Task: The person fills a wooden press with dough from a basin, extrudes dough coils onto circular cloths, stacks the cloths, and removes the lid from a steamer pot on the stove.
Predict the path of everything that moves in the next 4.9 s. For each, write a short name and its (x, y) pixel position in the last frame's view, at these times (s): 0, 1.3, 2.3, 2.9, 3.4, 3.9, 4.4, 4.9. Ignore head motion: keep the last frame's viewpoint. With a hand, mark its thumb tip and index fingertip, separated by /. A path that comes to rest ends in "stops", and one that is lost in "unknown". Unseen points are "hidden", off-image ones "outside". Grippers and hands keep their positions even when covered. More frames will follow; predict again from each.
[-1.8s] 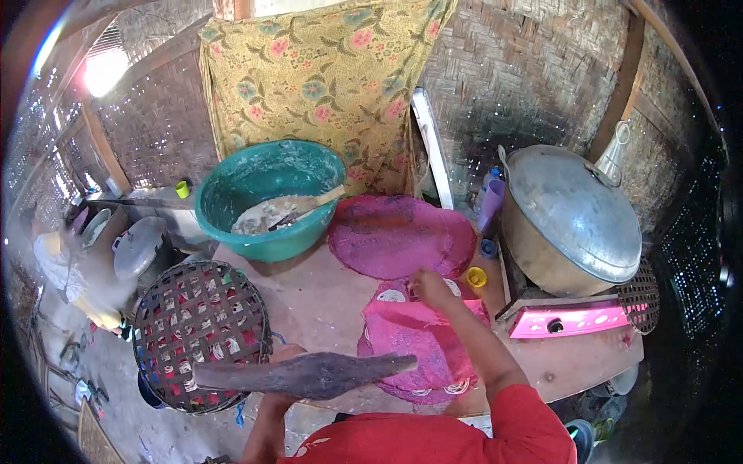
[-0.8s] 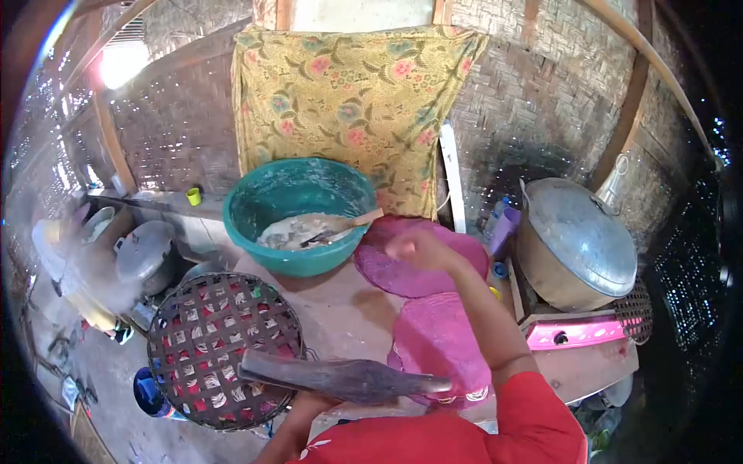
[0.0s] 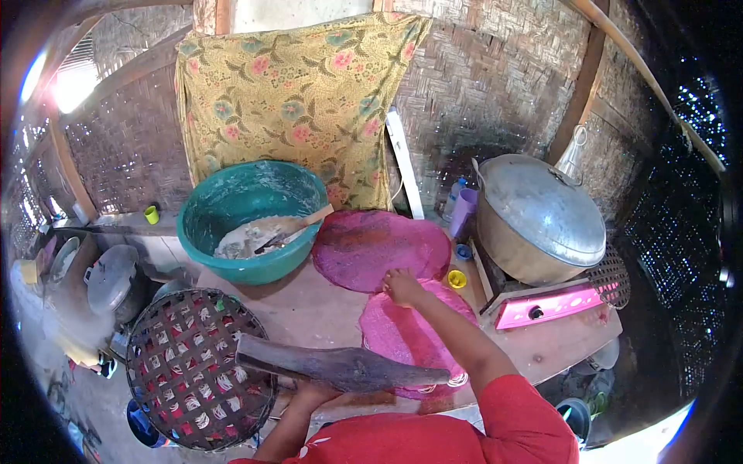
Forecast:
wooden press handle with white plunger: (353, 369) (418, 264) (424, 256) (419, 273) (408, 253) (341, 252) (339, 264) (331, 276)
wooden press handle with brass barrel: hidden (414, 276) (421, 269) (416, 286) (388, 277) (334, 258) (331, 270) (322, 284)
round bright pink cloth: (416, 328) (437, 342) stops
left hand: (349, 375)/(346, 363) (355, 220)/(371, 230) (353, 212)/(370, 221) (352, 219)/(364, 230) (322, 207)/(341, 219) (298, 214)/(327, 245) (307, 219)/(329, 250) (284, 223)/(306, 251)
right hand: (388, 291)/(386, 285) (440, 269)/(438, 292) (442, 266)/(452, 288) (447, 263)/(418, 280) (417, 303)/(412, 295) (418, 298)/(409, 290) (416, 296)/(409, 290) (464, 313)/(464, 304)

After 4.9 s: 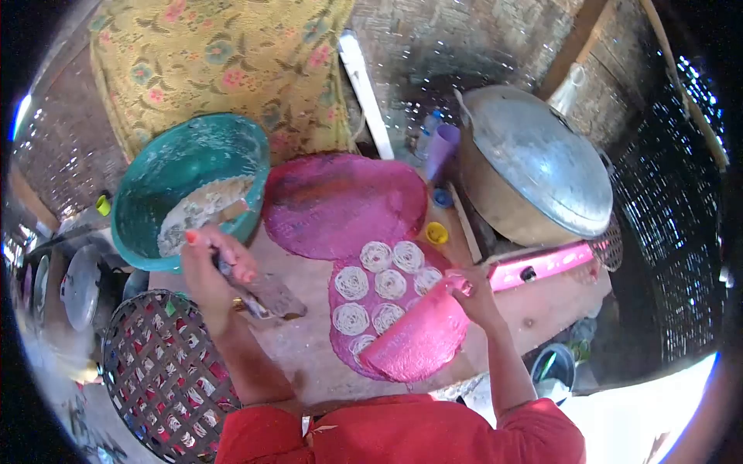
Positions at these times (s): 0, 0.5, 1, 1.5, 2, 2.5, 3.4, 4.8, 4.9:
wooden press handle with white plunger: (262, 290) (278, 322) (263, 331) (271, 335) (278, 341) (316, 378) (403, 344) (393, 351) (391, 346)
wooden press handle with brass barrel: (252, 304) (263, 334) (249, 344) (258, 346) (263, 352) (287, 386) (396, 361) (384, 374) (382, 369)
round bright pink cloth: (420, 336) (424, 328) (399, 313) (400, 311) (403, 310) (407, 322) stops
left hand: (182, 230)/(224, 257) (188, 253)/(227, 281) (177, 267)/(212, 291) (212, 293)/(244, 301) (206, 301)/(239, 309) (175, 304)/(245, 333) (310, 273)/(331, 292) (297, 271)/(310, 293) (299, 277)/(311, 298)
right hand: (449, 287)/(449, 274) (470, 312)/(468, 313) (437, 267)/(429, 268) (400, 368)/(395, 359) (397, 379)/(395, 365) (408, 383)/(405, 359) (428, 351)/(438, 386) (445, 342)/(400, 371) (439, 342)/(394, 368)

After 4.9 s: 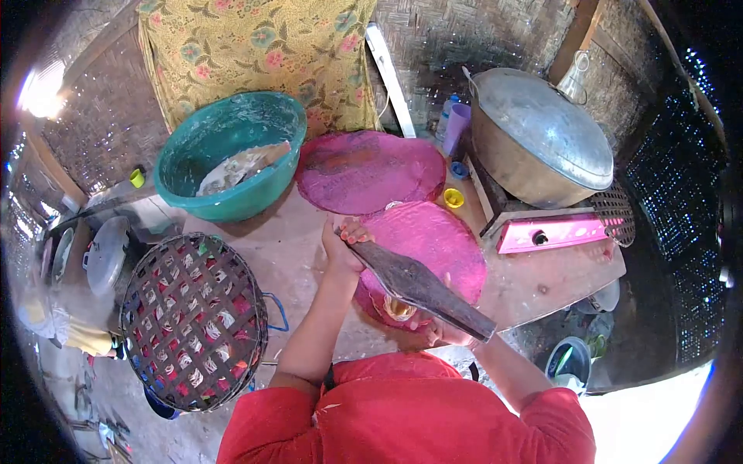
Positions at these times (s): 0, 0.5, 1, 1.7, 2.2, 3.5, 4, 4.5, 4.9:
wooden press handle with white plunger: (409, 281) (411, 282) (401, 265) (363, 266) (362, 266) (351, 130) (161, 122) hidden hidden
wooden press handle with brass barrel: (399, 304) (399, 304) hidden hidden hidden (232, 223) (104, 139) (178, 123) (194, 122)
wooden-handled spatula: (262, 161) (262, 161) (262, 161) (262, 161) (262, 161) (262, 161) (244, 169) (264, 118) (260, 102)
left hand: (328, 212)/(338, 228) (337, 219)/(344, 236) (306, 199)/(321, 220) (228, 198)/(255, 222) (224, 180)/(251, 208) (239, 209)/(234, 190) (126, 121)/(128, 115) (191, 106)/(174, 110) (204, 116)/(187, 114)
right hand: (453, 275)/(410, 299) (436, 294)/(408, 308) (416, 321)/(407, 309) (407, 330)/(406, 321) (441, 297)/(435, 284) (312, 27)/(309, 3) (226, 145)/(240, 151) (239, 146)/(240, 147) (245, 172)/(246, 171)

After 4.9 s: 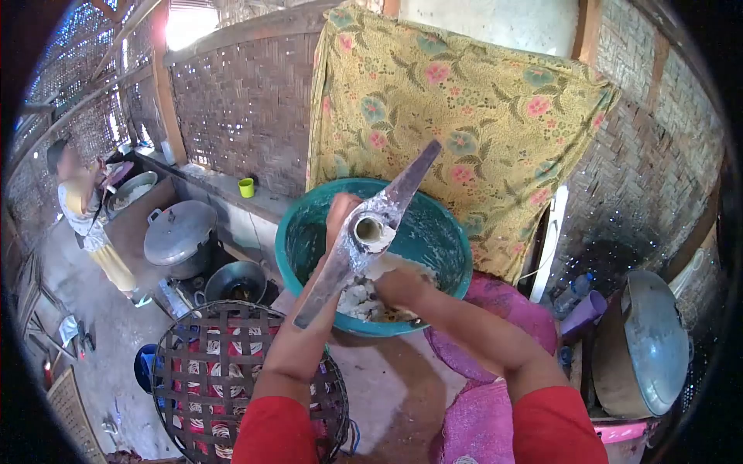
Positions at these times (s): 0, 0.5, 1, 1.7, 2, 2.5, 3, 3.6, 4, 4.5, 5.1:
wooden press handle with white plunger: hidden hidden hidden hidden hidden hidden hidden hidden hidden (213, 235) (340, 425)
wooden press handle with brass barrel: (371, 230) (396, 213) (413, 203) (406, 187) (392, 182) (392, 186) (411, 188) (362, 154) (350, 155) (49, 249) hidden
wooden-handled spatula: (457, 249) (488, 241) (523, 208) (515, 168) (510, 152) (498, 180) (509, 206) (451, 188) (421, 244) (449, 286) (449, 286)
small white dough scrap: hidden hidden hidden hidden hidden (421, 405) (421, 405) (421, 405) (421, 405) (392, 380) hidden
left hand: (387, 229)/(368, 214) (403, 218)/(387, 207) (421, 214)/(418, 181) (425, 195)/(419, 170) (421, 185)/(424, 173) (411, 185)/(412, 173) (425, 193)/(419, 177) (380, 162)/(371, 143) (365, 176)/(356, 153) (98, 226)/(94, 183) (59, 361)/(65, 328)
right hand: (389, 295)/(388, 291) (525, 257)/(515, 250) (490, 227)/(489, 217) (505, 202)/(508, 203) (559, 191)/(558, 191) (543, 201)/(540, 203) (515, 228)/(505, 217) (489, 229)/(476, 197) (466, 270)/(449, 252) (390, 385)/(391, 382) (434, 336)/(421, 317)

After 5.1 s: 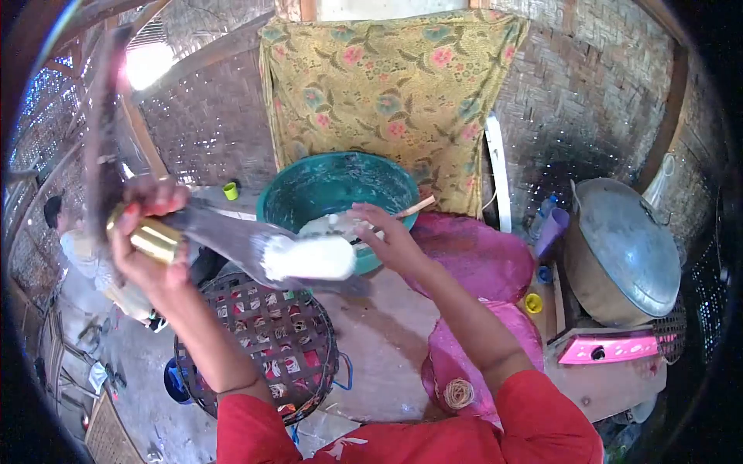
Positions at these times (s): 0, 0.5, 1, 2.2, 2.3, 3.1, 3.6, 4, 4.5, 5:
wooden press handle with white plunger: (265, 253) (570, 351) (554, 391) (533, 368) (542, 371) (530, 376) (527, 382) (523, 364) (550, 363) (559, 356)
wooden press handle with brass barrel: (118, 223) (441, 305) (518, 407) (517, 380) (526, 383) (514, 388) (506, 393) (508, 385) (536, 376) (543, 370)
left hand: (132, 212)/(136, 205) (452, 305)/(457, 293) (520, 438)/(540, 411) (488, 293)/(502, 303) (492, 296)/(507, 306) (486, 293)/(502, 306) (496, 309)/(497, 319) (482, 294)/(485, 304) (504, 291)/(518, 305) (510, 287)/(523, 298)
right hand: (361, 237)/(352, 227) (580, 347)/(551, 334) (533, 435)/(568, 375) (551, 392)/(535, 421) (559, 393)/(545, 421) (549, 399)/(536, 424) (550, 396)/(514, 404) (505, 405)/(500, 396) (573, 374)/(556, 401) (582, 368)/(571, 398)

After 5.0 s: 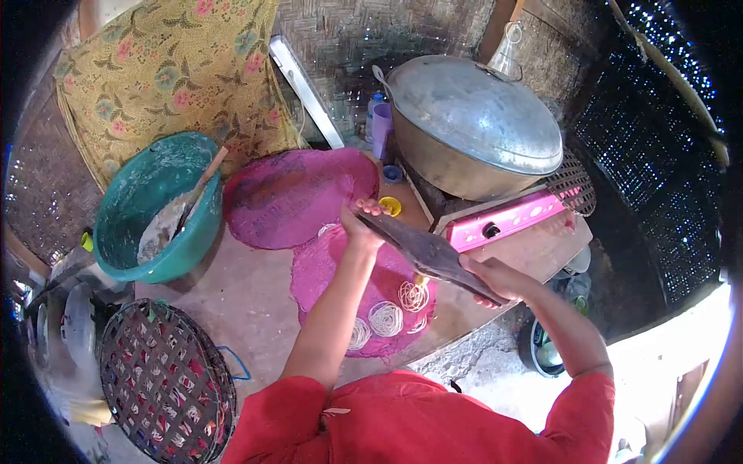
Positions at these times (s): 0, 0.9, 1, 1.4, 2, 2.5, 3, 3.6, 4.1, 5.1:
wooden press handle with white plunger: (432, 254) (429, 254) (423, 250) (366, 247) (323, 281) (317, 269) (329, 280) (323, 273) (253, 283) (190, 292)
wooden press handle with brass barrel: (421, 276) (424, 278) (422, 275) (354, 267) (321, 309) (318, 295) (332, 303) (301, 309) (251, 317) (273, 306)
left hand: (344, 202)/(360, 208) (351, 212)/(354, 224) (342, 210)/(347, 223) (256, 185)/(273, 202) (218, 245)/(235, 257) (218, 239)/(230, 254) (243, 250)/(250, 263) (236, 259)/(241, 274) (110, 260)/(134, 265) (290, 328)/(293, 301)
right hand: (465, 259)/(474, 295) (451, 263)/(435, 282) (437, 270)/(428, 287) (421, 247)/(405, 274) (356, 276)/(390, 305) (354, 269)/(388, 289) (372, 273)/(394, 292) (348, 284)/(335, 303) (337, 276)/(324, 262) (167, 327)/(96, 261)

